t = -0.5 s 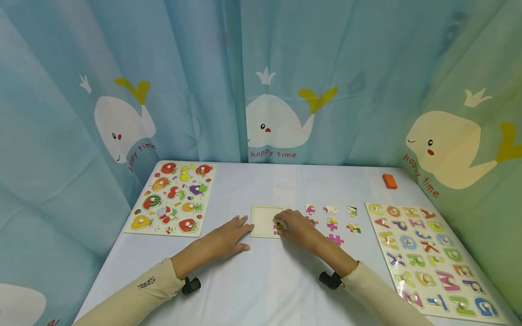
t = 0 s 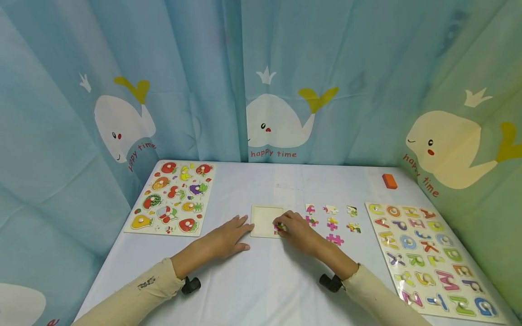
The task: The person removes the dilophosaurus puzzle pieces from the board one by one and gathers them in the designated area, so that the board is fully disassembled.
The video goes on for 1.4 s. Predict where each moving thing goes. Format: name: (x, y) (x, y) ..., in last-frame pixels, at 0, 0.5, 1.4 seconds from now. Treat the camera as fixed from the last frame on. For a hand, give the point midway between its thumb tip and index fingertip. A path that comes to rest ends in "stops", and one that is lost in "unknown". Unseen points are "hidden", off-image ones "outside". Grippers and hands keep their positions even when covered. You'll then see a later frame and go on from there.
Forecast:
pink and green jigsaw piece: (279, 228) (278, 229) (359, 238)
right hand: (287, 230) (288, 230) (368, 235)

